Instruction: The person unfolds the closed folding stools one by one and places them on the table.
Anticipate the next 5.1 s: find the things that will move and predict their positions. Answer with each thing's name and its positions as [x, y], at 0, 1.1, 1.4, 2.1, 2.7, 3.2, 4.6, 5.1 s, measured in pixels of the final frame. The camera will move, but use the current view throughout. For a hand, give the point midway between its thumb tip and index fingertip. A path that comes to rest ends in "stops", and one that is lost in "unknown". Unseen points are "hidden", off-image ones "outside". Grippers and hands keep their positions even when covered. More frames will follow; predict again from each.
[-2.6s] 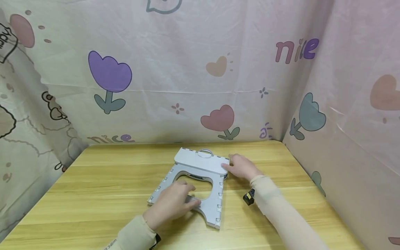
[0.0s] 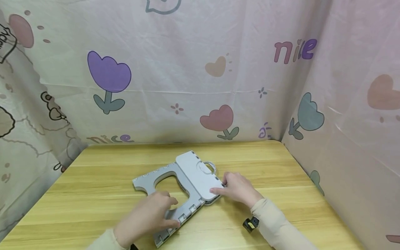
light gray folding stool: [184, 189] [188, 182] [191, 174] [198, 170] [200, 169] [197, 170] [201, 171] [202, 171]
left hand: [173, 220] [172, 220] [176, 212] [183, 208] [193, 209] [195, 212] [190, 211] [184, 209]
right hand: [214, 193] [217, 183] [221, 177] [218, 169] [204, 168] [199, 180] [202, 200] [211, 197]

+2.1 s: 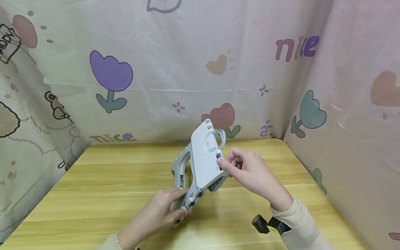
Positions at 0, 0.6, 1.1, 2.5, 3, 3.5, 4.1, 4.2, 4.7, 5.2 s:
left hand: [185, 205] [195, 206] [196, 209] [192, 208] [186, 207] [179, 205] [177, 204] [176, 203] [162, 154] [186, 142]
right hand: [219, 167] [205, 166] [200, 178] [204, 198] [212, 195] [217, 192] [221, 189] [222, 187] [231, 146] [205, 135]

